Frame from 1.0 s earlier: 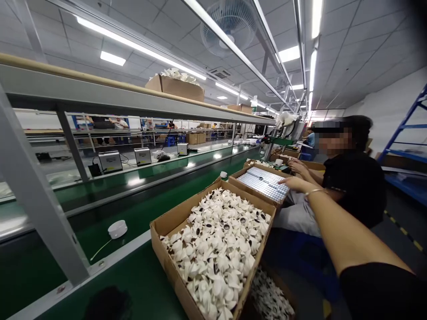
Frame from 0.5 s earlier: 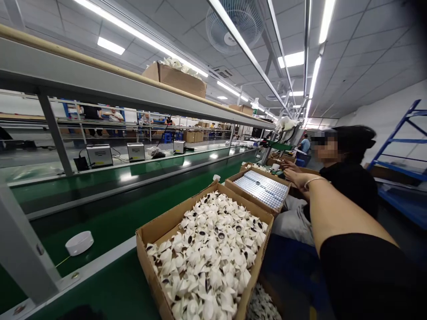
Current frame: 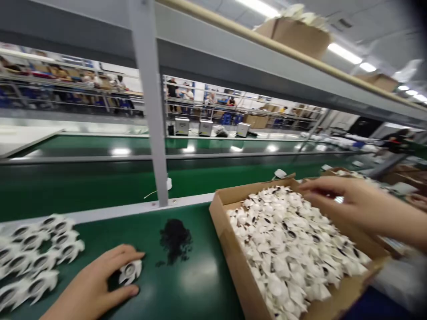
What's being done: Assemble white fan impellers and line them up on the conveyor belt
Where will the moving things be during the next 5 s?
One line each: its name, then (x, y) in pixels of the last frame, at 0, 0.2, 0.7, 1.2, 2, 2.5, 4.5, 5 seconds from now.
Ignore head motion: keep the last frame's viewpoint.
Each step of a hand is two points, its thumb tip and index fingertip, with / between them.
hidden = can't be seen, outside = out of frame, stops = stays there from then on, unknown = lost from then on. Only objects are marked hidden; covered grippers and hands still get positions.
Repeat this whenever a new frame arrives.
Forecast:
white round motor housing with wire: (168, 184) (168, 184) (161, 187) (180, 250) (164, 250) (167, 246) (108, 186) (108, 186)
white fan impeller: (130, 272) (123, 277) (115, 284) (103, 284) (115, 277) (121, 274) hidden hidden
left hand: (134, 285)/(141, 259) (132, 285)/(143, 259) (133, 299)/(140, 250) (98, 255)/(110, 242) (114, 260)/(126, 254) (116, 276)/(121, 258) (147, 214)/(132, 197) unknown
right hand: (304, 190)/(303, 186) (205, 199)/(202, 196) (127, 199)/(129, 190) (124, 281)/(128, 267) (132, 269)/(136, 258) (139, 270)/(142, 258) (275, 255)/(279, 215) (263, 237)/(277, 215)

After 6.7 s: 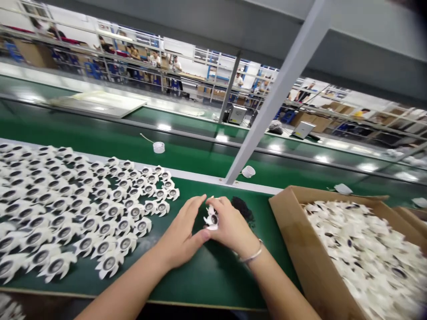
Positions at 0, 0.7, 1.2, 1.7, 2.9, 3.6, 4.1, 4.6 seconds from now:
white round motor housing with wire: (248, 172) (248, 172) (248, 172) (248, 172) (193, 164) (206, 200) (211, 208) (200, 158)
white fan impeller: hidden hidden hidden hidden hidden (184, 238) (184, 238) (203, 214)
left hand: (210, 232)/(206, 199) (205, 213)/(213, 206) (213, 193)/(203, 206) (210, 214)/(205, 199) (208, 211)/(206, 195) (203, 193)/(204, 193) (205, 201)/(205, 195) (205, 208)/(207, 203)
right hand: (210, 228)/(207, 203) (236, 237)/(230, 226) (238, 227)/(236, 231) (224, 210)/(223, 214) (200, 167)/(188, 159) (210, 208)/(207, 204) (212, 212)/(207, 208) (238, 213)/(235, 221)

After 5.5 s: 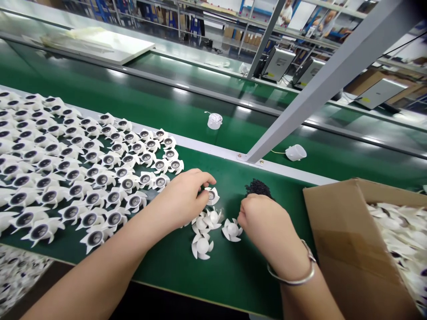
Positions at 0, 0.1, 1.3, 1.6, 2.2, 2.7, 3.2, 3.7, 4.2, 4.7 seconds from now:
white round motor housing with wire: (296, 152) (296, 152) hidden hidden (229, 194) (228, 184) (225, 181) (196, 119) stops
white fan impeller: (211, 196) (211, 195) (216, 196) (222, 193) hidden hidden hidden hidden hidden hidden
white fan impeller: (201, 224) (201, 224) (201, 224) (201, 224) (201, 224) (201, 224) (201, 224) (204, 201) (211, 200) (208, 204)
left hand: (207, 191)/(215, 185) (208, 196)/(216, 187) (211, 198)/(219, 191) (218, 197)/(223, 189) (221, 170)/(218, 180) (225, 176)/(220, 173) (218, 196)/(214, 179) (207, 196)/(206, 188) (216, 196)/(209, 192) (218, 223)/(217, 196)
right hand: (251, 212)/(249, 221) (249, 209)/(249, 217) (282, 159)/(283, 140) (265, 146)/(268, 137) (228, 205)/(231, 198) (226, 193)/(228, 191) (229, 193)/(227, 180) (250, 213)/(245, 222) (249, 214)/(253, 229) (240, 208)/(241, 214)

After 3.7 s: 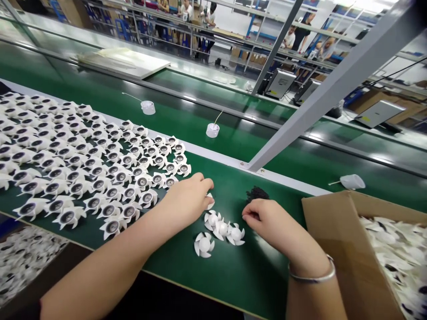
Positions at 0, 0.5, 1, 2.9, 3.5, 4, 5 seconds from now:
white round motor housing with wire: (352, 181) (352, 181) (352, 181) (352, 181) (284, 151) (249, 183) (219, 194)
white fan impeller: (209, 201) (219, 201) (215, 203) hidden (219, 196) (224, 196) hidden
left hand: (211, 197)/(211, 191) (220, 198)/(214, 194) (221, 222)/(220, 199) unknown
right hand: (251, 216)/(245, 224) (249, 218)/(253, 232) (241, 210)/(242, 216) (292, 178)/(302, 167) (275, 149)/(286, 147) (244, 194)/(251, 188) (225, 204)/(219, 199)

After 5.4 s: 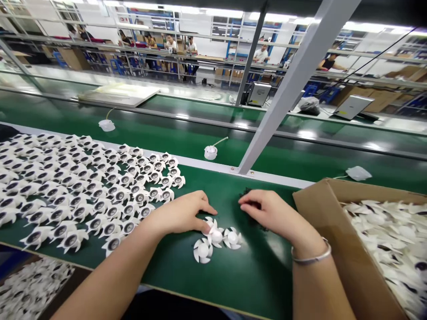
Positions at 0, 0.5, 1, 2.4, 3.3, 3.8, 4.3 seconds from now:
white round motor housing with wire: (358, 173) (358, 173) (358, 173) (358, 173) (358, 173) (269, 186) (219, 193)
white fan impeller: (209, 225) (215, 211) (217, 206) stops
left hand: (213, 232)/(218, 215) (214, 214)/(218, 214) (216, 214)/(220, 206) (214, 213)/(221, 201) (214, 219)/(218, 201) (215, 220)/(218, 201) (220, 220)/(221, 192)
right hand: (243, 201)/(237, 202) (253, 218)/(250, 227) (244, 212)/(242, 217) (225, 205)/(224, 208) (248, 191)/(247, 190) unknown

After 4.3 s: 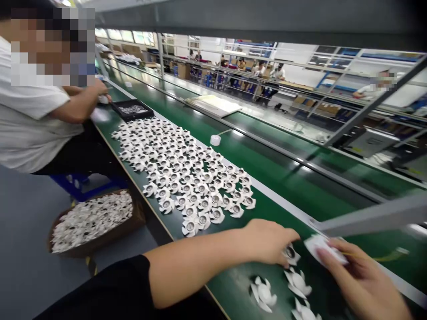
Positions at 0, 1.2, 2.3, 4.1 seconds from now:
white round motor housing with wire: (324, 249) (294, 247) (294, 247) (277, 157)
left hand: (296, 273)/(301, 240) (301, 252)/(298, 230) (293, 241)/(293, 227) (138, 162)/(130, 154)
right hand: (321, 247)/(320, 244) (295, 258)/(296, 249) (291, 258)/(287, 243) (312, 250)/(314, 242)

